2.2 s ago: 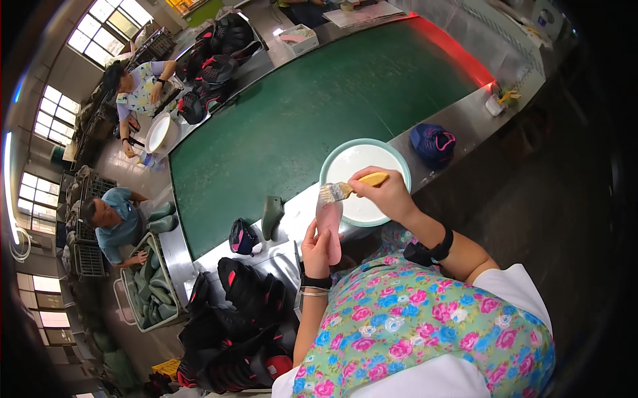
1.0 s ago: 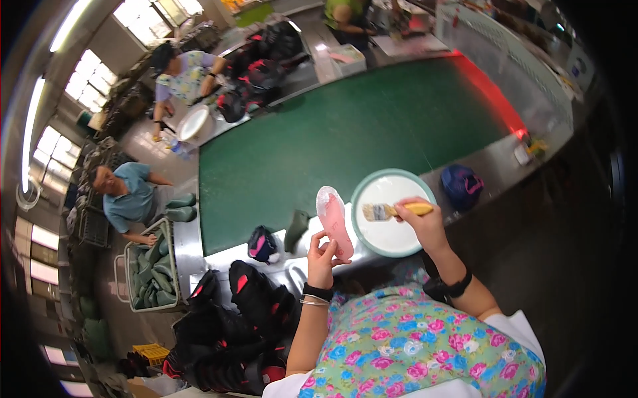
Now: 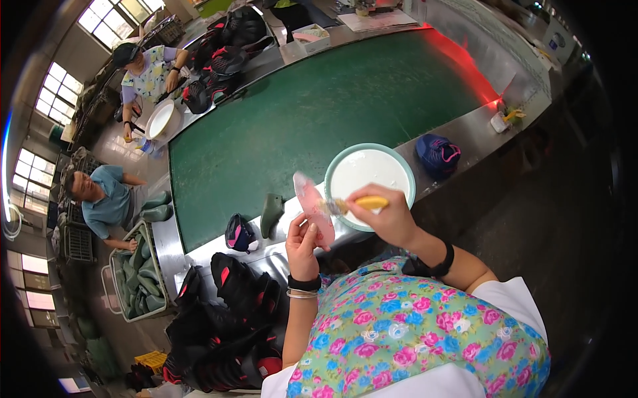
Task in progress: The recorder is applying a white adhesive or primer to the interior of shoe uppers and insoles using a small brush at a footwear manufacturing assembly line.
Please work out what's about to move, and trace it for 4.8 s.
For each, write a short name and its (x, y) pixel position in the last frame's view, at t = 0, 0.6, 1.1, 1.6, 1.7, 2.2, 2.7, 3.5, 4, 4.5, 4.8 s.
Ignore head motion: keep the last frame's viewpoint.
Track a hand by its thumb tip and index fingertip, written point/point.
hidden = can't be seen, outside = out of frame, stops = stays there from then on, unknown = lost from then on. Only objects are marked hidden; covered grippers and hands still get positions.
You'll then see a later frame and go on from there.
yellow-handled brush: (351, 205) (344, 218) (348, 223) (338, 201) (334, 207) (356, 208) (348, 196) (378, 195) (418, 175) (442, 179) (427, 170)
pink insole: (313, 209) (319, 210) (310, 207) (315, 210) (318, 211) (309, 212) (309, 204) (321, 200) (335, 187) (229, 156) (227, 150)
left hand: (312, 226)/(308, 213) (314, 232)/(311, 217) (311, 228)/(315, 222) (316, 230)/(321, 227) (320, 231)/(323, 226) (309, 233)/(312, 228) (308, 228)/(311, 223) (313, 234)/(314, 232) (316, 223)/(318, 222) (229, 171)/(229, 169) (228, 160)/(229, 159)
right hand: (354, 207)/(355, 201) (347, 216)/(348, 210) (348, 226)/(349, 220) (341, 203)/(340, 196) (336, 209)/(337, 202) (356, 212)/(358, 206) (351, 198)/(352, 193) (381, 197)/(381, 191) (421, 172)/(420, 173) (445, 174)/(445, 174) (429, 162)/(431, 166)

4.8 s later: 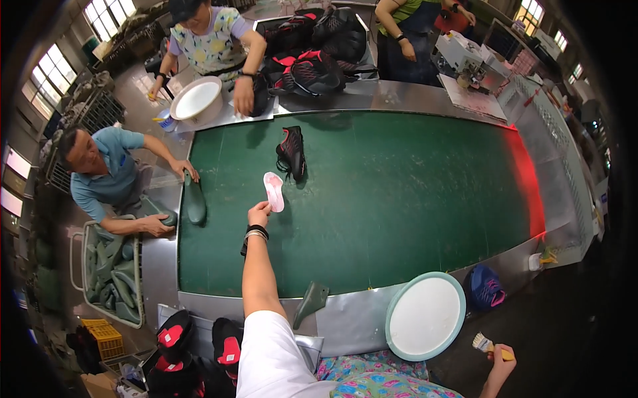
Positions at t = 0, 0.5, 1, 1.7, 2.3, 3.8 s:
yellow-handled brush: (493, 349) (480, 321) (477, 320) (476, 318) (488, 329) (457, 321)
pink insole: (274, 192) (254, 202) (244, 213) (249, 215) (249, 215) (271, 198)
small green shoe last: (311, 302) (311, 302) (311, 302) (313, 298) (281, 193) (307, 183)
left hand: (271, 205)/(271, 203) (252, 214)/(252, 213) (240, 229)/(239, 228) (308, 315)/(296, 301) (287, 208)/(274, 202) (286, 212)/(270, 218)
right hand: (499, 345)/(497, 346) (485, 316)/(483, 319) (483, 316)/(483, 318) (482, 317)/(481, 315) (493, 323)/(492, 324) (454, 311)/(456, 311)

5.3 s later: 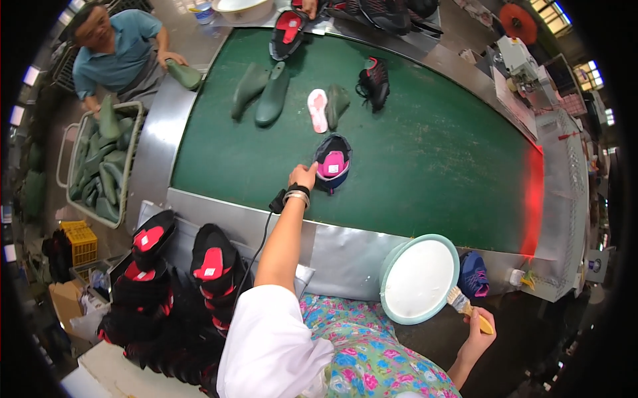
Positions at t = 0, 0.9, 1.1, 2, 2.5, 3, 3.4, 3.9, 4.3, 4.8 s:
yellow-handled brush: (470, 310) (278, 279) (262, 281) (342, 341) (428, 369) (449, 310) (437, 299) (450, 311) (457, 322) (454, 354)
navy and pink shoe upper: (332, 163) (351, 153) stops
black and red shoe upper: (213, 258) (229, 246) (250, 251) (305, 308) (396, 333) (368, 357) (381, 317) (404, 327) (403, 308) (415, 299)
left hand: (314, 166)/(307, 173) (217, 257)/(213, 263) (233, 258)/(218, 252) (287, 328)/(276, 304) (377, 333)/(380, 307) (357, 365)/(363, 344) (374, 318)/(371, 296) (407, 325)/(409, 299) (401, 310)/(397, 288) (410, 309)/(406, 293)
right hand: (477, 311)/(476, 309) (285, 282)/(273, 276) (258, 289)/(253, 272) (324, 361)/(323, 338) (419, 378)/(422, 363) (450, 310)/(449, 309) (435, 301)/(437, 298) (450, 315)/(453, 309) (458, 322)/(458, 320) (458, 354)/(456, 350)

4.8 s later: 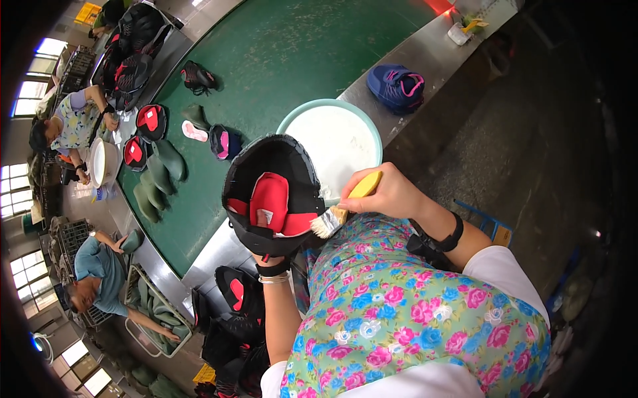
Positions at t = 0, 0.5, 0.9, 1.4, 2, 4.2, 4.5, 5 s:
yellow-handled brush: (346, 205) (334, 144) (334, 166) (308, 204) (311, 191) (234, 285) (232, 284) (224, 278)
black and red shoe upper: (272, 197) (270, 222) (291, 257) (333, 247) (322, 242) (200, 199) stops
black and red shoe upper: (237, 291) (237, 291) (237, 291) (237, 291) (237, 291) (235, 285) (213, 279) (224, 281)
left hand: (261, 212)/(256, 203) (253, 242)/(253, 227) (270, 255)/(270, 248) (323, 240)/(322, 227) (314, 241)/(309, 226) (231, 298)/(230, 301) (208, 306)/(209, 299) (227, 293)/(217, 286)
right hand: (347, 202)/(350, 196) (335, 148)/(336, 142) (334, 171)/(334, 165) (321, 209)/(312, 202) (314, 196)/(313, 191) (238, 291)/(231, 285) (235, 295)/(226, 289) (214, 287)/(213, 278)

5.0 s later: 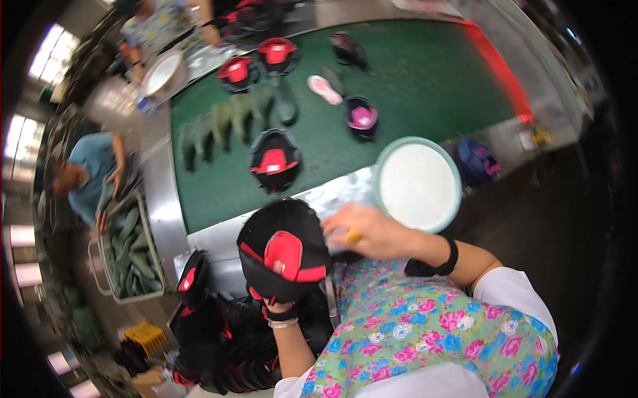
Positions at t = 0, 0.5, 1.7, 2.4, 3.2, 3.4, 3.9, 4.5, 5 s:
yellow-handled brush: (356, 236) (440, 205) (435, 216) (440, 213) (421, 206) (423, 222) (439, 229) (415, 219) (363, 216)
black and red shoe upper: (284, 252) (380, 262) (385, 215) (375, 208) (376, 258) (406, 261) (407, 265) (356, 266) (225, 198)
left hand: (287, 266)/(277, 253) (355, 268)/(356, 260) (361, 219)/(359, 212) (348, 218)/(350, 210) (346, 251)/(351, 245) (384, 255)/(391, 239) (378, 257)/(386, 251) (331, 257)/(335, 252) (225, 213)/(229, 205)
right hand: (336, 242)/(330, 233) (439, 207)/(440, 203) (434, 214)/(436, 215) (439, 217)/(440, 212) (421, 210)/(422, 204) (428, 231)/(424, 221) (438, 232)/(441, 228) (414, 207)/(417, 215) (364, 204)/(366, 209)

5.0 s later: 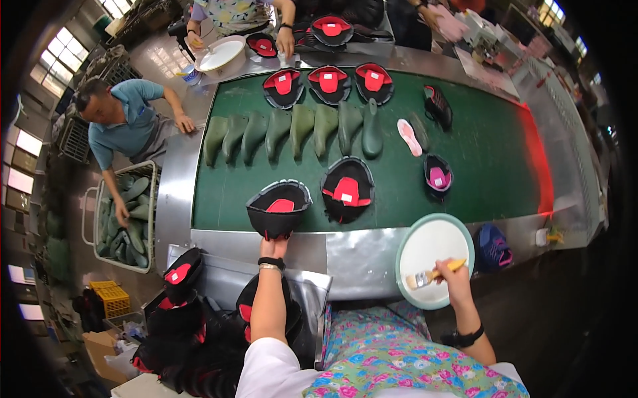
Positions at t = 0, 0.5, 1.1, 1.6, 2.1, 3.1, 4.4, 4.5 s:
yellow-handled brush: (436, 274) (400, 266) (319, 298) (350, 316) (452, 282) (445, 282) (432, 324) (429, 326)
black and red shoe upper: (278, 208) (302, 188) stops
black and red shoe upper: (249, 307) (249, 307) (269, 257) (298, 251) (334, 323) (361, 289) (326, 259) (324, 258)
left hand: (269, 224)/(274, 216) (268, 265)/(258, 257) (256, 285)/(244, 273) (304, 288)/(304, 270) (339, 333)/(339, 319) (363, 300)/(362, 287) (332, 283)/(336, 271) (330, 283)/(335, 271)
right hand: (440, 263)/(439, 268) (404, 255)/(403, 260) (317, 296)/(305, 284) (345, 330)/(330, 309) (449, 280)/(452, 279) (444, 285)/(448, 280) (434, 325)/(441, 322) (428, 327)/(436, 326)

